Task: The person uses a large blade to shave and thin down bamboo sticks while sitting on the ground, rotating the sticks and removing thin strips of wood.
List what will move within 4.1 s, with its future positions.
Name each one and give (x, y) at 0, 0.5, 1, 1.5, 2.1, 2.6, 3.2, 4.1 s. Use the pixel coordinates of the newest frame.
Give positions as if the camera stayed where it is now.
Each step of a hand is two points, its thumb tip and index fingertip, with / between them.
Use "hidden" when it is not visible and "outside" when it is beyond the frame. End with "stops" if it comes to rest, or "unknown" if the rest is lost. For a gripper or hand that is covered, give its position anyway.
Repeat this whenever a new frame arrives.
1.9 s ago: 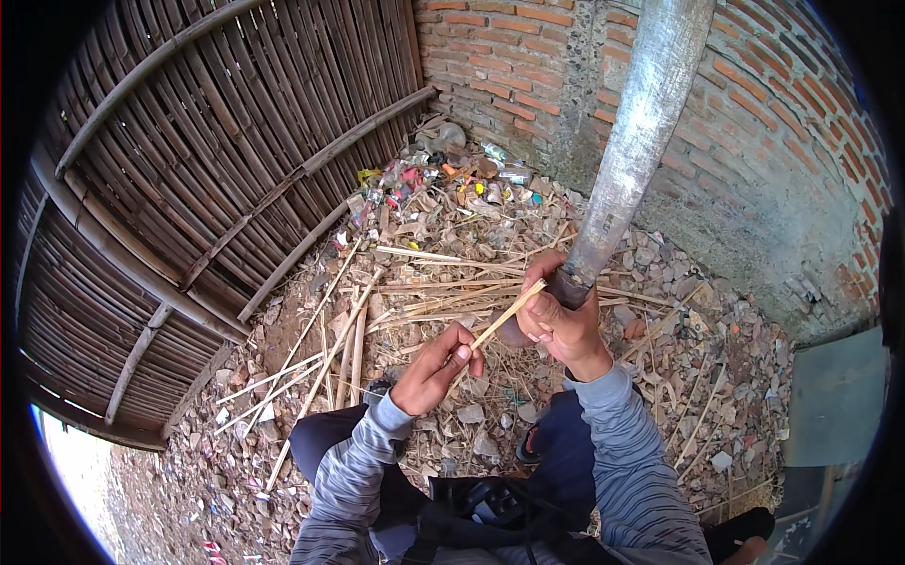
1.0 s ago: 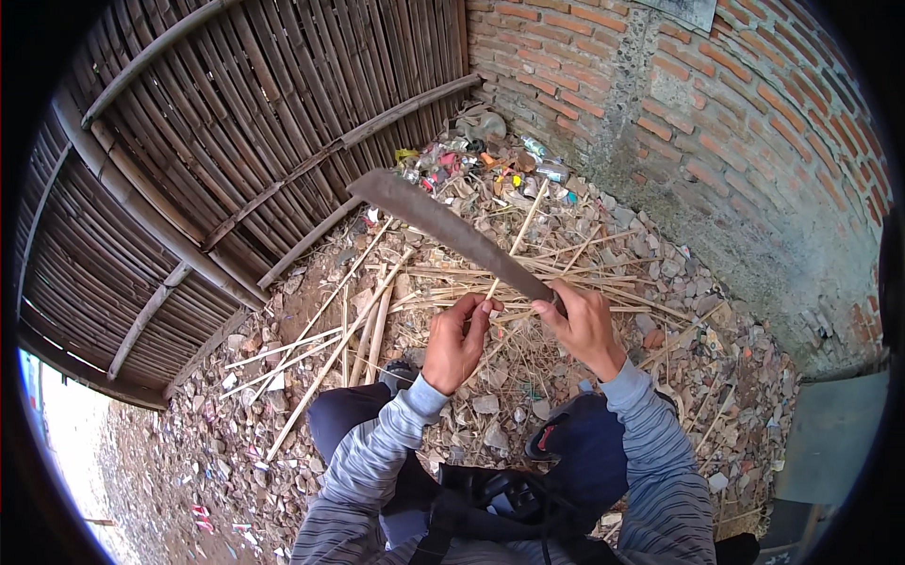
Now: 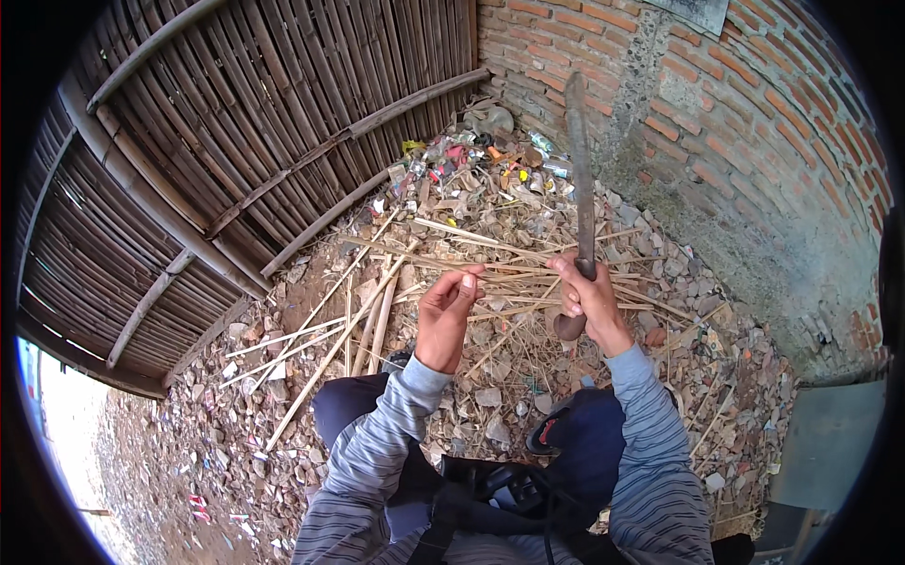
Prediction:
large machete with dark handle: (585, 215) (510, 220) (517, 218) (458, 261) (473, 248) (584, 188) (473, 251) (596, 179)
thin pale bamboo stick: (441, 264) (424, 256) (458, 290) (503, 255) (496, 277) (522, 301) (505, 283) (498, 289)
left hand: (469, 277)/(479, 269) (447, 267)/(452, 264) (461, 286)/(450, 281) (484, 293)/(493, 304) (488, 296)/(490, 314) (508, 316)/(516, 321) (498, 299)/(510, 309) (489, 313)/(499, 314)
right hand: (558, 264)/(551, 266) (524, 302)/(530, 297) (557, 286)/(565, 274) (514, 309)/(533, 287) (536, 284)/(551, 271) (555, 250)/(552, 255) (524, 298)/(542, 286) (600, 232)/(592, 253)

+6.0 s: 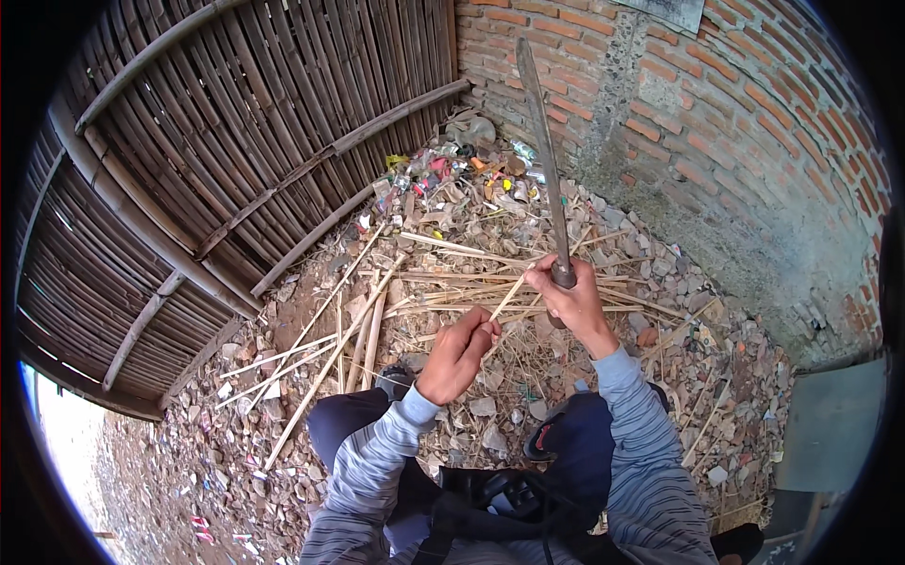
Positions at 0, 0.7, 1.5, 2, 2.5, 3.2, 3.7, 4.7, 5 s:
large machete with dark handle: (556, 205) (453, 333) (445, 290) (435, 278) (437, 276) (557, 201) (534, 204) (437, 296) (491, 225)
thin pale bamboo stick: (499, 309) (482, 309) (484, 321) (470, 313) (469, 312) (466, 306) (484, 325) stops
left hand: (488, 323)/(494, 330) (476, 319)/(486, 321) (480, 324)/(484, 334) (475, 316)/(475, 318) (472, 313)/(473, 314) (468, 314)/(473, 320) (491, 328)/(495, 333) (475, 323)/(478, 335) (478, 329)/(476, 346)
right hand: (533, 275)/(531, 272) (512, 351)/(542, 313) (497, 335)/(529, 307) (491, 325)/(509, 305) (490, 316)/(501, 306) (565, 246)/(563, 274) (511, 276)/(514, 275) (495, 333)/(512, 313) (526, 281)/(535, 280)

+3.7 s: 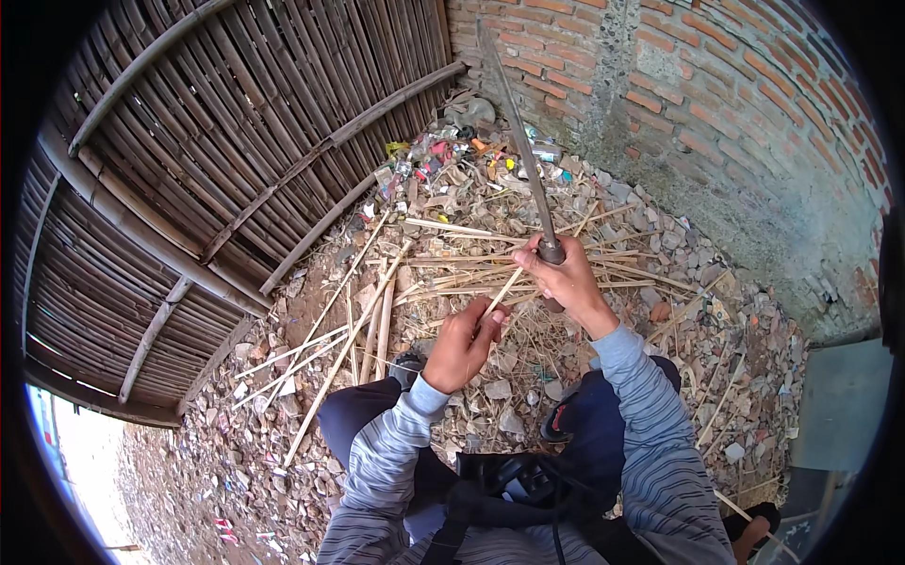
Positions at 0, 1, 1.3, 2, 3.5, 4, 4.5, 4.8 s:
large machete with dark handle: (534, 181) (442, 281) (493, 206) (543, 197) (435, 273) (509, 198) (459, 223) (429, 250)
thin pale bamboo stick: (491, 308) (480, 305) (486, 305) (497, 302) (480, 306) (500, 301) (454, 297) (437, 301)
left hand: (498, 310)/(503, 315) (482, 306)/(486, 318) (485, 312)/(484, 329) (505, 305)/(509, 301) (479, 303)/(485, 314) (495, 310)/(495, 329) (488, 293)/(478, 286) (475, 288)/(468, 285)
right hand: (516, 256)/(519, 254) (503, 315)/(520, 294) (532, 261)/(542, 258) (516, 275)/(523, 272) (493, 312)/(511, 292) (536, 248)/(548, 252) (499, 293)/(529, 247) (485, 315)/(506, 264)

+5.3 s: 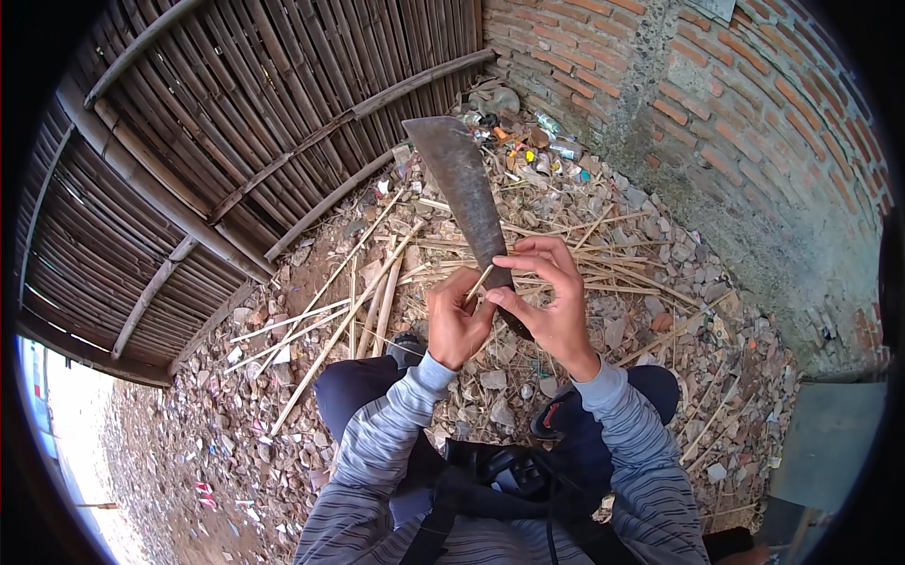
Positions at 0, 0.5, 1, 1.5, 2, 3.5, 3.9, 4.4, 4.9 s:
large machete with dark handle: (481, 229) (487, 242) (479, 232) (448, 210) (538, 192) (524, 207) (549, 235) (541, 231) (599, 306)
thin pale bamboo stick: (472, 292) (575, 262) (570, 282) (565, 303) (558, 325) (610, 220) (622, 231) (610, 210) (690, 299)
left hand: (497, 292)/(491, 281) (500, 292)/(493, 288) (486, 290)/(491, 276) (481, 283)/(487, 268) (540, 322)/(540, 273) (457, 348)/(472, 321) (467, 343)/(481, 307) (503, 352)/(510, 326) (525, 430)/(536, 412)
right hand: (493, 296)/(503, 266) (672, 236)/(667, 222) (683, 277)/(680, 256) (487, 339)/(506, 308) (496, 323)/(518, 300) (513, 303)/(506, 293) (512, 309)/(510, 300) (525, 310)/(532, 305) (572, 395)/(585, 382)

